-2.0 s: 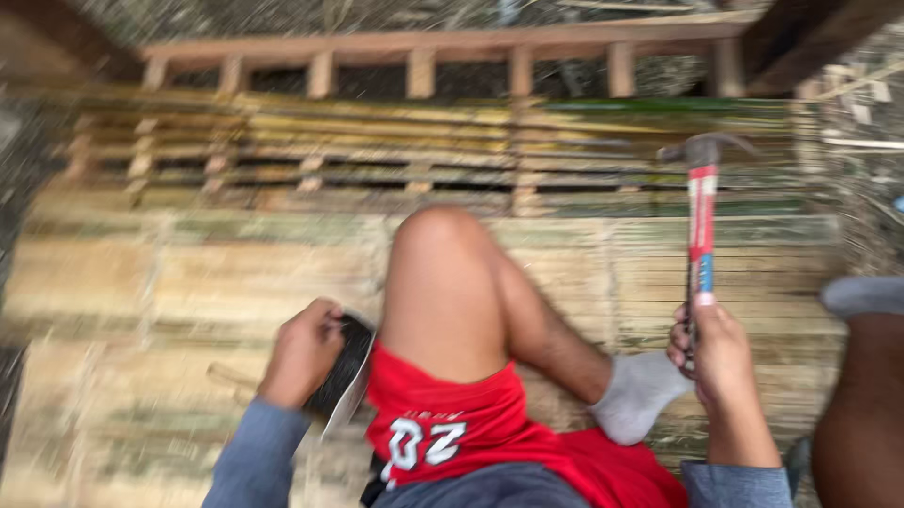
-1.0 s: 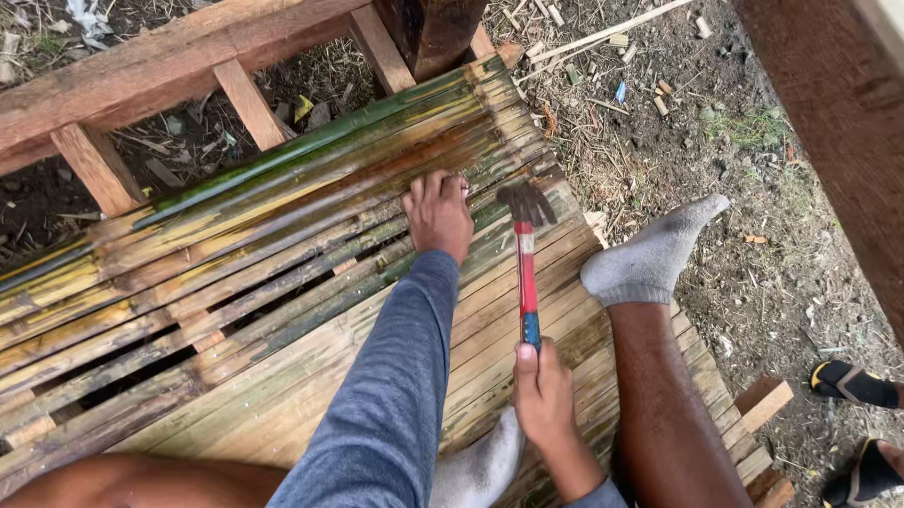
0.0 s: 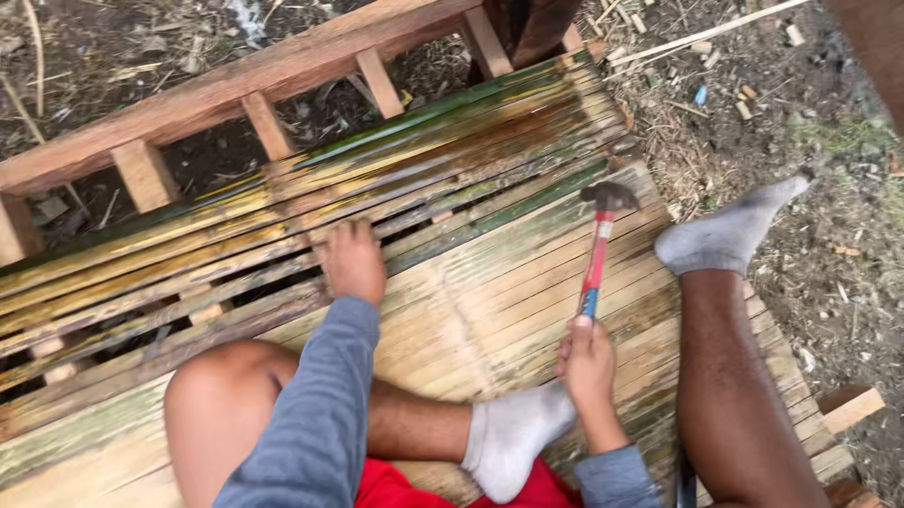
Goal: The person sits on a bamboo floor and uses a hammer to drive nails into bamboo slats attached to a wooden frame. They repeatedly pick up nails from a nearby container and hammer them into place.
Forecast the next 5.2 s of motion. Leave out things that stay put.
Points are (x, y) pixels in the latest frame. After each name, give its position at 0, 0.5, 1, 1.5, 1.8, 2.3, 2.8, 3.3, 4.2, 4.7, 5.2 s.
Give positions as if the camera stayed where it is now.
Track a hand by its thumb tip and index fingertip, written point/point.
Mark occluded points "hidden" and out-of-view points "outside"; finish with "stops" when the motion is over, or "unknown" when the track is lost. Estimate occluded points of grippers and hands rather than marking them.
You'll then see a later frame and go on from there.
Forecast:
claw hammer with red and blue handle: (597, 257) (589, 248) (561, 210) (570, 207) (564, 207) (506, 288) (450, 290) (464, 265) (470, 267) (448, 268) (471, 256)
long split bamboo slat: (209, 303) (204, 329) (205, 324) (188, 335) stops
left hand: (375, 246)/(366, 225) (373, 265)/(371, 243) (367, 265)/(370, 243) (362, 270)/(366, 245) (368, 271)/(367, 243) outside outside (131, 469)/(96, 454) (431, 227)/(427, 211) (426, 229)/(411, 198) (407, 237)/(398, 214)
right hand: (582, 313)/(567, 324) (574, 309)/(561, 322) (550, 265)/(548, 279) (547, 274)/(549, 279) (554, 254)/(548, 272) (508, 338)/(499, 352) (459, 352)/(449, 366) (472, 322)/(486, 330) (477, 327)/(486, 334) (464, 329)/(474, 333) (474, 317)/(481, 324)

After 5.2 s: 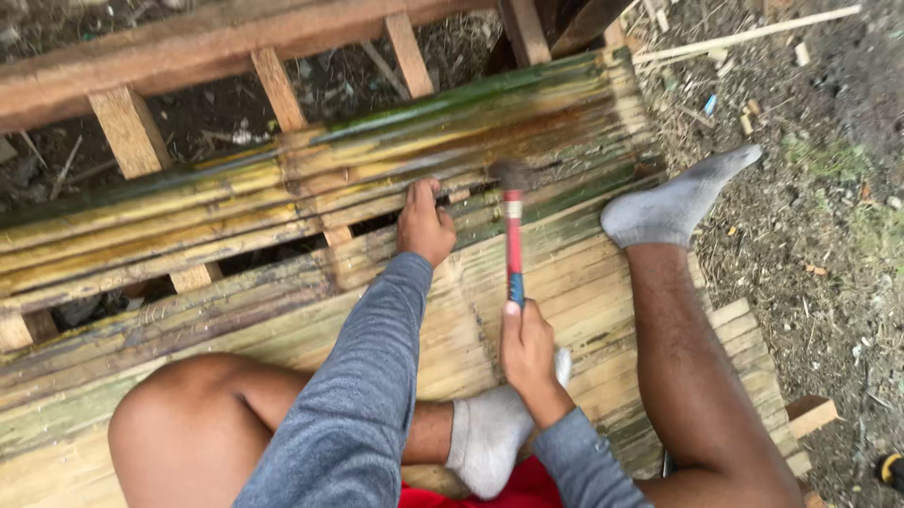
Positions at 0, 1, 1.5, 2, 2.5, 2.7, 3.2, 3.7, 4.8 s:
claw hammer with red and blue handle: (513, 237) (558, 242) (481, 263) (381, 290) (402, 288) (389, 295) (407, 288) (382, 292) (480, 259)
left hand: (442, 207)/(438, 181) outside outside outside outside outside (331, 253)/(327, 242) (342, 245)/(340, 241) (103, 501)/(79, 474)
right hand: (509, 301)/(511, 310) (523, 325)/(518, 316) (486, 323)/(494, 334) (408, 348)/(429, 349) (419, 352)/(438, 357) (407, 368)/(427, 369) (424, 350)/(438, 357) (404, 363)/(422, 369) (440, 348)/(439, 339)

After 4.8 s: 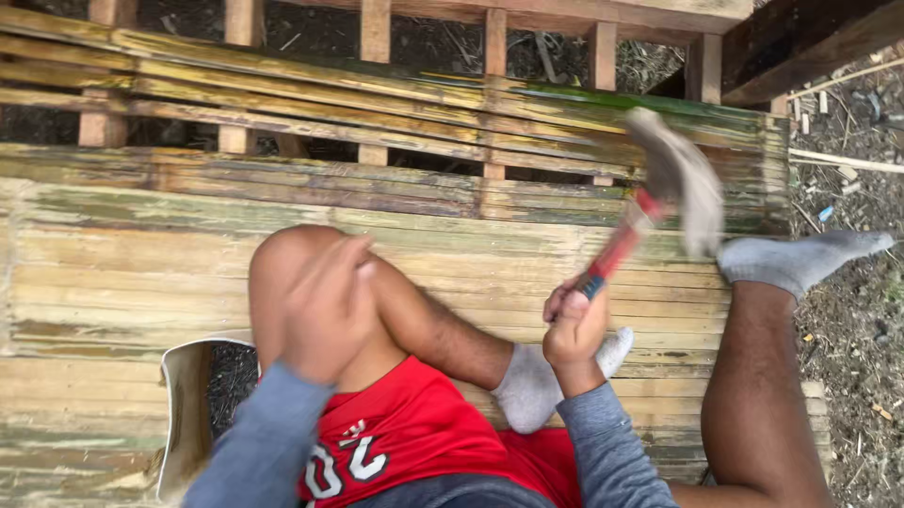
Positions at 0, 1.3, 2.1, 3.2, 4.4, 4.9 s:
claw hammer with red and blue handle: (629, 233) (408, 207) (436, 214) (442, 191) (430, 214) (458, 198)
left hand: (365, 276)/(365, 249) (170, 441)/(174, 434) (361, 148)/(361, 137) (357, 198)/(342, 164) (351, 198)/(343, 173) (199, 246)/(193, 196)
right hand: (570, 292)/(562, 290) (434, 255)/(456, 260) (455, 265)/(474, 273) (444, 270)/(448, 282) (440, 262)/(451, 274) (453, 273)/(459, 278)

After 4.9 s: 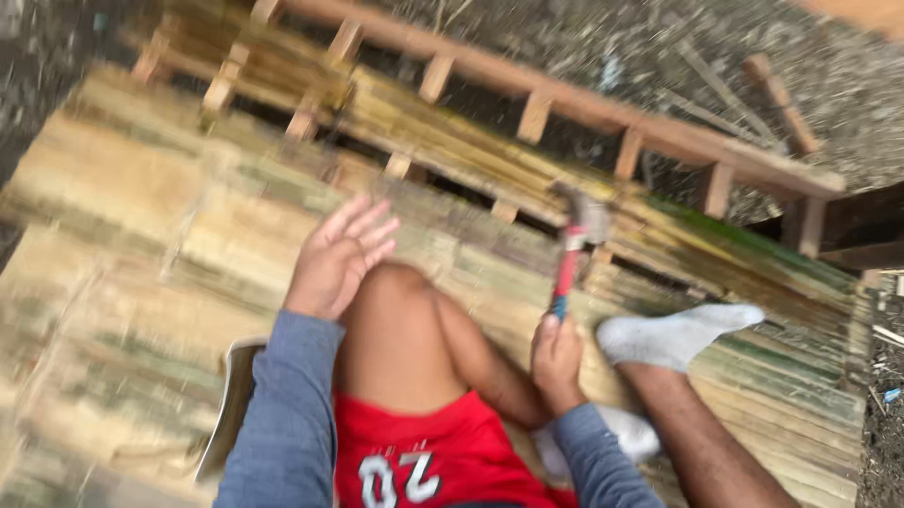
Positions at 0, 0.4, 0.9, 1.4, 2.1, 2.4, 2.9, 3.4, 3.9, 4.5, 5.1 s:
claw hammer with red and blue handle: (569, 261) (547, 254) (523, 238) (477, 209) (463, 196) (452, 190) (450, 189) (440, 189) (460, 203) (460, 202) (462, 177)
left hand: (372, 240)/(375, 198) (303, 344)/(298, 320) (305, 366)/(304, 353) (317, 319)/(311, 312) (401, 174)/(404, 168) (401, 173)/(404, 170) (397, 173)/(400, 164) (398, 175)/(399, 169) (389, 182)/(368, 152) (385, 194)/(373, 163) (381, 199)/(367, 165)
right hand: (549, 325)/(548, 331) (549, 310)/(555, 327) (535, 287)/(541, 301) (493, 267)/(505, 277) (482, 248)/(489, 263) (471, 240)/(481, 254) (472, 235)/(481, 250) (466, 238)/(477, 252) (483, 253)/(494, 268) (473, 243)/(482, 252) (475, 222)/(477, 236)

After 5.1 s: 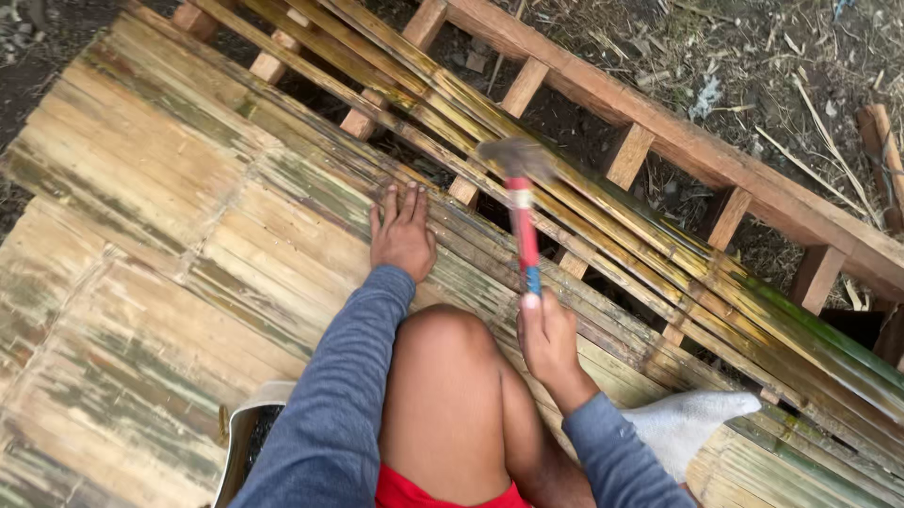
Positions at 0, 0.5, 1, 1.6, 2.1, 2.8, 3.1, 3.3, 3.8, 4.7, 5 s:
claw hammer with red and blue handle: (524, 226) (540, 220) (517, 254) (508, 195) (373, 180) (411, 153) (404, 147) (396, 149) (444, 159) (425, 171) (503, 115)
white plastic nail container with rope handle: (251, 440) (251, 440) (275, 413) (207, 375) (194, 400) stops
left hand: (426, 219)/(419, 178) (332, 347)/(325, 322) (284, 396)/(290, 381) (204, 302)/(206, 305) (308, 240)/(302, 226) (357, 118)/(358, 110) (356, 120)/(359, 114) (353, 121)/(356, 114) (337, 138)/(334, 103) (312, 201)/(307, 169) (222, 340)/(221, 325)
right hand: (527, 284)/(523, 293) (540, 286)/(538, 296) (536, 313)/(538, 326) (539, 263)/(548, 278) (426, 221)/(448, 216) (437, 216)/(449, 225) (428, 211)/(437, 220) (425, 207)/(441, 221) (445, 216)/(448, 219) (421, 217)/(436, 216) (466, 219)/(457, 210)

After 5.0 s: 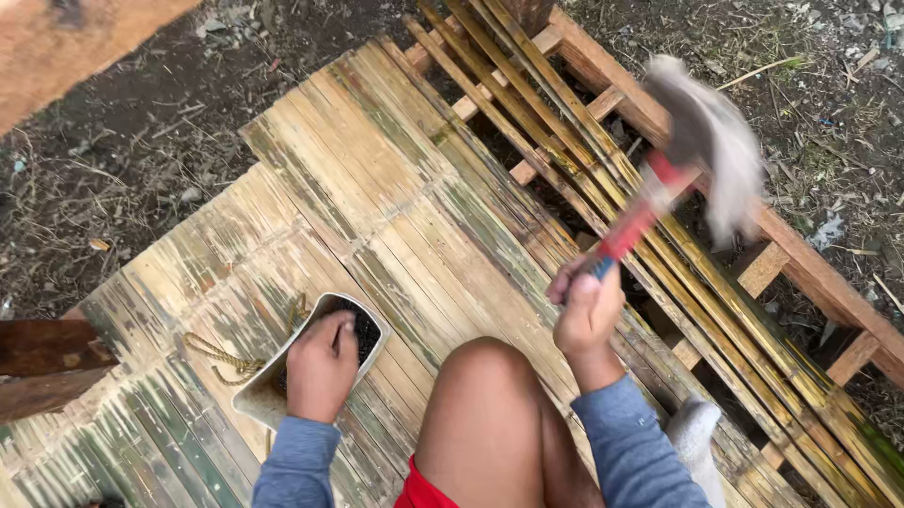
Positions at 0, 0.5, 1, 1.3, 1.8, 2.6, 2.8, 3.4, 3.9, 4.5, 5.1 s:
claw hammer with red and blue handle: (638, 212) (602, 200) (567, 236) (543, 242) (456, 131) (493, 176) (493, 155) (507, 140) (477, 165) (494, 182) (603, 165)
left hand: (351, 326)/(352, 313) (346, 352)/(347, 348) (352, 359)/(345, 359) (415, 272)/(414, 264) (419, 167)/(417, 158) (442, 131)/(445, 127) (449, 138)/(452, 132) (430, 151)/(438, 105) (423, 149)/(429, 104) (367, 228)/(350, 206) (333, 388)/(339, 376)
right hand: (582, 288)/(570, 278) (574, 285)/(563, 281) (556, 293)/(551, 309) (546, 297)/(555, 299) (492, 176)/(509, 187) (511, 218)/(520, 237) (511, 219)/(517, 238) (502, 200)/(507, 214) (493, 209)/(506, 231) (505, 228)/(504, 250) (518, 257)/(516, 234)

